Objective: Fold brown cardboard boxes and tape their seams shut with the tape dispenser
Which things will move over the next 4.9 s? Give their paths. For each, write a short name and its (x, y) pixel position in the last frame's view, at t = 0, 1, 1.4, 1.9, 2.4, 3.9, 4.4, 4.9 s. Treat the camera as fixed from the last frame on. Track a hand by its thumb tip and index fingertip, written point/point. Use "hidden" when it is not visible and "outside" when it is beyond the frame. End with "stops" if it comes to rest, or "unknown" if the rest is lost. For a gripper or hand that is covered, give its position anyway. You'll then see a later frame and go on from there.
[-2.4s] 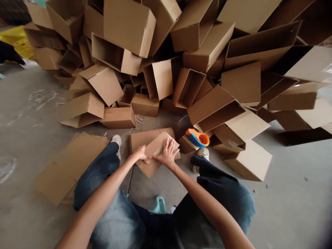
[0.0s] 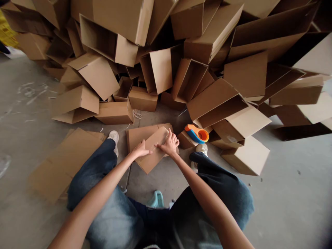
right hand: (158, 143)/(170, 128) (161, 140)/(168, 132) (166, 134)/(169, 134) (159, 142)/(168, 133) (163, 135)/(168, 133) (170, 133)/(169, 133) stops

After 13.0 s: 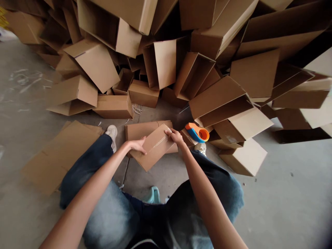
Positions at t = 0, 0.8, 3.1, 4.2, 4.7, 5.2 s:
left hand: (146, 154)/(148, 138) (139, 158)/(146, 138) (155, 156)/(144, 147) (154, 152)/(144, 143) stops
right hand: (166, 130)/(167, 131) (166, 130)/(166, 130) (152, 159)/(163, 153) (154, 158)/(164, 153) unknown

